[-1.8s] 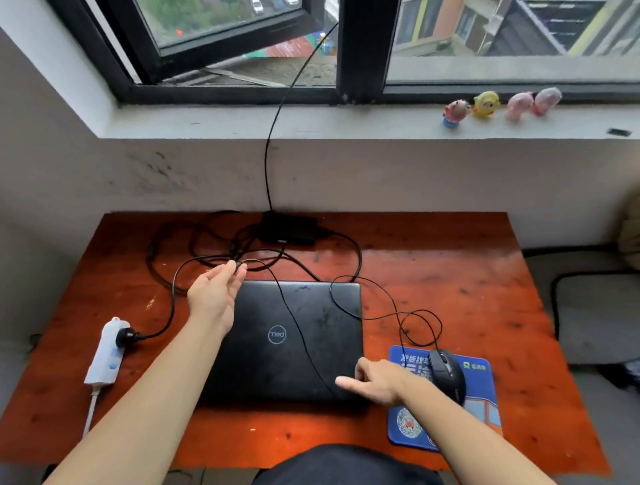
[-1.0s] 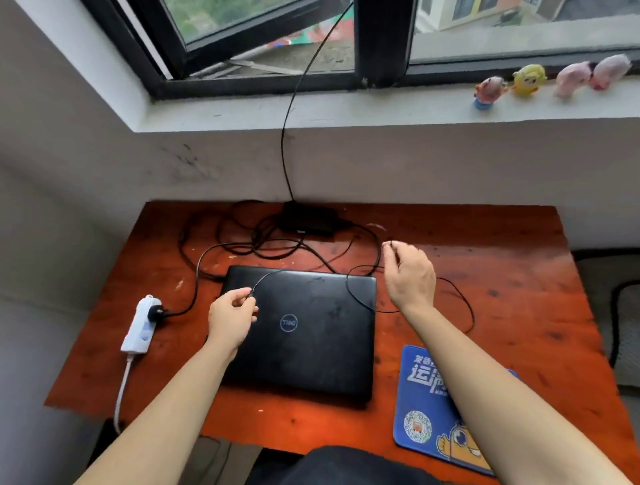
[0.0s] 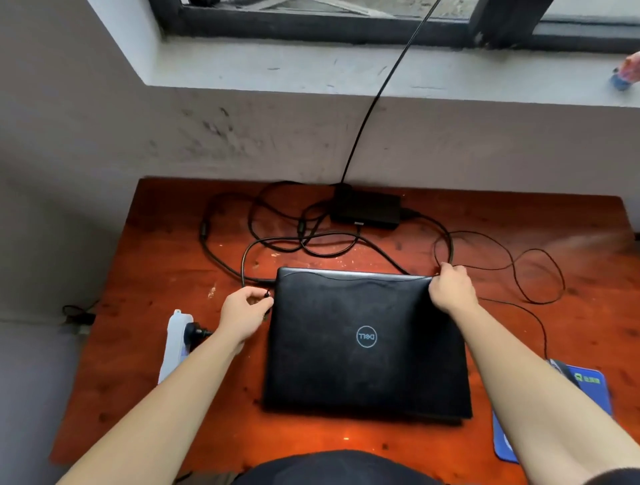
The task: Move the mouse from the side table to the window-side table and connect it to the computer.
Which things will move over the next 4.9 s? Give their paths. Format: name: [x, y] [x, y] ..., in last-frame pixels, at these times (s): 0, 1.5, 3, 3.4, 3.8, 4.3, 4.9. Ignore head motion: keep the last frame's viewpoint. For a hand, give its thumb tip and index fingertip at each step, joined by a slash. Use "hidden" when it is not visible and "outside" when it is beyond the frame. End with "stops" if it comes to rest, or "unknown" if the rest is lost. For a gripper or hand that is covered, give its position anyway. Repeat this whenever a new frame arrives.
thin black mouse cable with USB plug: [269, 292] [247, 317] [243, 325] [248, 325] [252, 324] [254, 319] [256, 327]
left hand: [271, 300]/[270, 296] [244, 310]/[243, 310] [249, 323]/[248, 323] [248, 322]/[248, 322] [248, 323]/[248, 322] [253, 319]/[254, 313] [255, 313]/[254, 318]
right hand: [442, 280]/[446, 270] [297, 324]/[321, 287] stops

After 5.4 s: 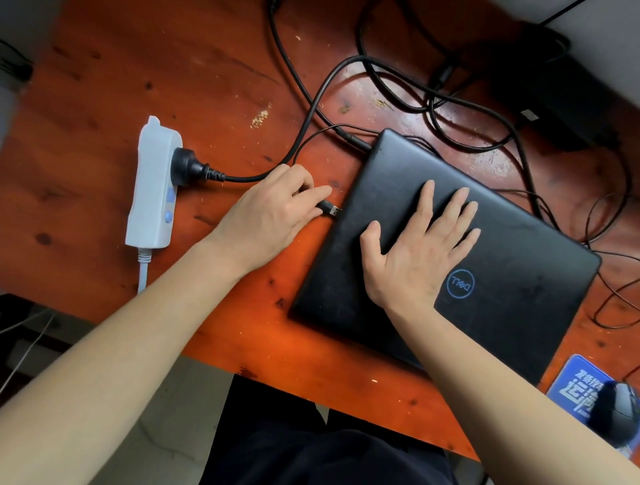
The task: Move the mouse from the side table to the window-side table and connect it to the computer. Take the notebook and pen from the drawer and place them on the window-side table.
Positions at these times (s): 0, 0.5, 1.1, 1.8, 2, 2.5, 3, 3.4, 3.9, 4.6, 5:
thin black mouse cable with USB plug: [327, 208] [327, 204] [327, 209] [330, 212] [330, 213] [338, 221] [335, 164] [335, 164] hidden hidden hidden
left hand: [314, 205]/[320, 185] [314, 203]/[317, 189] [317, 206]/[320, 197] [321, 208]/[328, 204] [315, 212]/[330, 203] [313, 222]/[332, 202] [383, 235]/[389, 203] [478, 247]/[460, 197] outside unknown
right hand: [376, 222]/[434, 185] [377, 223]/[434, 186] [375, 223]/[432, 186] [378, 221]/[435, 185] [378, 222]/[435, 186] [375, 225]/[429, 187] [477, 322]/[487, 287] [594, 326]/[601, 282] [438, 463]/[476, 342] unknown

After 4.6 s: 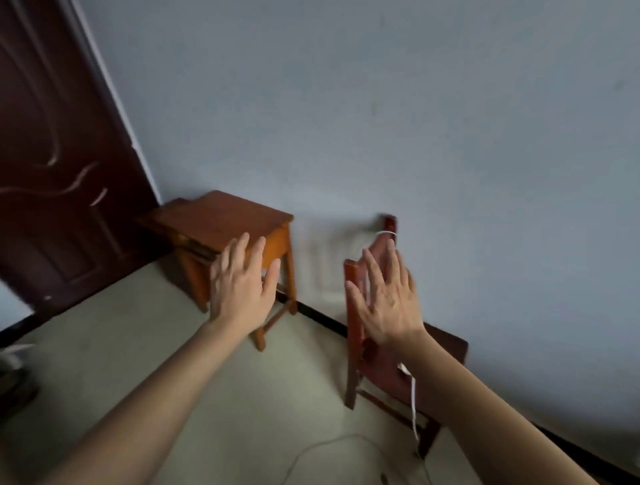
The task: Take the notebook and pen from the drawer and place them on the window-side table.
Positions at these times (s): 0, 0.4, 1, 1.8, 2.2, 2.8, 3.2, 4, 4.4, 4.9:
wooden drawer: hidden hidden hidden [165, 258] [165, 258] [165, 258] [165, 258] [160, 248] [152, 245] [146, 249]
left hand: [274, 263]/[260, 244] [101, 209]/[84, 195] [23, 146]/[8, 140] [57, 137]/[55, 131] [100, 141]/[99, 137] [133, 180]/[138, 180] [134, 219]/[134, 216] [137, 236]/[143, 232] [127, 238]/[129, 237] [124, 249]/[125, 250]
right hand: [351, 279]/[368, 249] [174, 204]/[188, 179] [76, 141]/[88, 125] [99, 142]/[112, 134] [136, 157]/[151, 158] [144, 193]/[158, 197] [159, 238]/[161, 244] [163, 247]/[176, 247] [150, 248]/[163, 253] [148, 253]/[156, 262]

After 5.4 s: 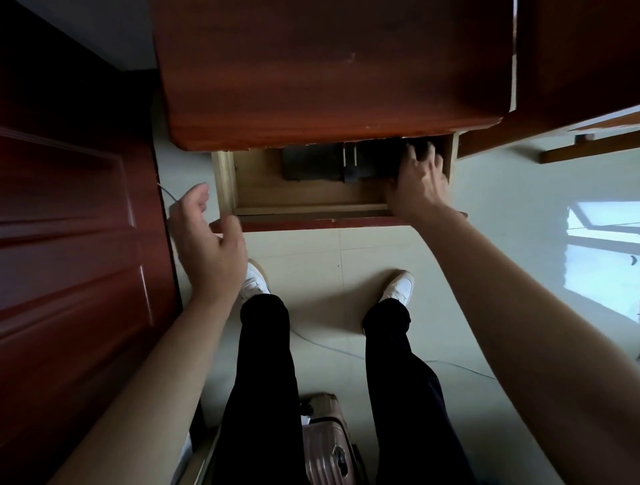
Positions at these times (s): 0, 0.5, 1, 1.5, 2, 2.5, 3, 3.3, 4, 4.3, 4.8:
wooden drawer: [335, 190] [335, 190] [335, 190] [335, 190] [335, 190] [335, 190] [335, 190] [335, 190] [342, 156] [347, 147] [352, 146]
gray ring-bound notebook: [338, 161] [338, 161] [336, 164] [340, 167] [348, 206] [360, 121] [331, 54] stops
pen with black grip: [392, 147] [387, 150] [386, 153] [400, 149] [422, 172] [465, 107] [384, 61] [386, 67] stops
left hand: [223, 217]/[207, 189] [295, 193]/[264, 168] [298, 170]/[288, 161] [296, 158]/[281, 164] [284, 216]/[289, 231] [277, 148]/[283, 153] [267, 113]/[236, 90] [264, 200]/[205, 206] [285, 177]/[285, 166] [275, 143]/[274, 134] [255, 147]/[267, 171]
right hand: [393, 178]/[408, 143] [410, 176]/[421, 153] [389, 168]/[402, 166] [400, 160]/[411, 158] [443, 217]/[429, 215] [475, 182]/[456, 174] [398, 106]/[419, 104] [424, 188]/[478, 188] [402, 190]/[412, 156] [404, 171]/[405, 129] [454, 136]/[490, 122]

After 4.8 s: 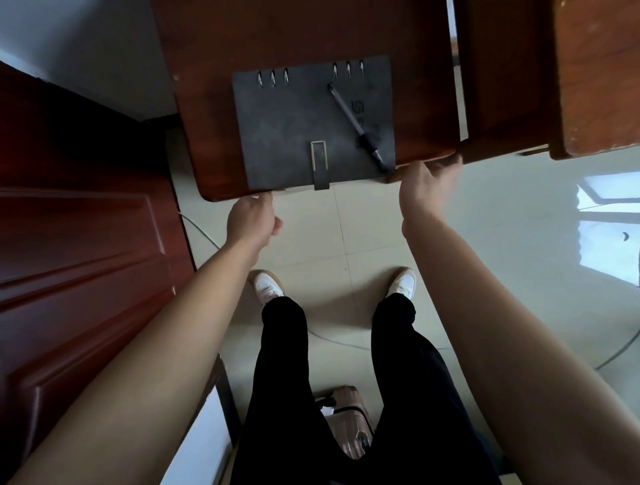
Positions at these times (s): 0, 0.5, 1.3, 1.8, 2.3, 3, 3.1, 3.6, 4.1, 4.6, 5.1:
gray ring-bound notebook: [314, 123] [314, 123] [343, 247] [604, 402] outside outside outside outside outside outside outside
pen with black grip: [357, 127] [355, 125] [429, 202] outside outside outside outside outside outside outside outside
left hand: [265, 194]/[275, 210] [288, 102]/[264, 90] [328, 224]/[329, 224] outside/[630, 343] outside unknown
right hand: [415, 171]/[445, 154] [376, 150]/[385, 149] [416, 230]/[413, 244] outside outside outside outside outside outside outside outside

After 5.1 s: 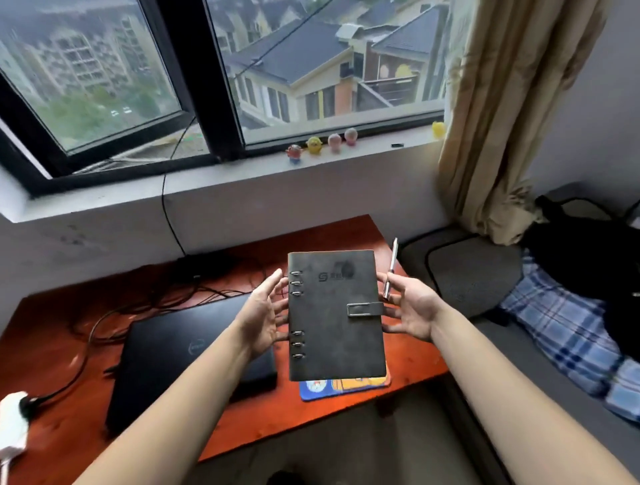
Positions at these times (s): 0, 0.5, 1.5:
gray ring-bound notebook: [337, 315] [354, 258] [357, 264]
pen with black grip: [391, 268] [388, 224] [353, 252]
left hand: [283, 272]/[301, 279] [317, 229]/[326, 238] [314, 269]/[306, 273]
right hand: [382, 275]/[368, 276] [378, 231]/[372, 239] [350, 261]/[353, 268]

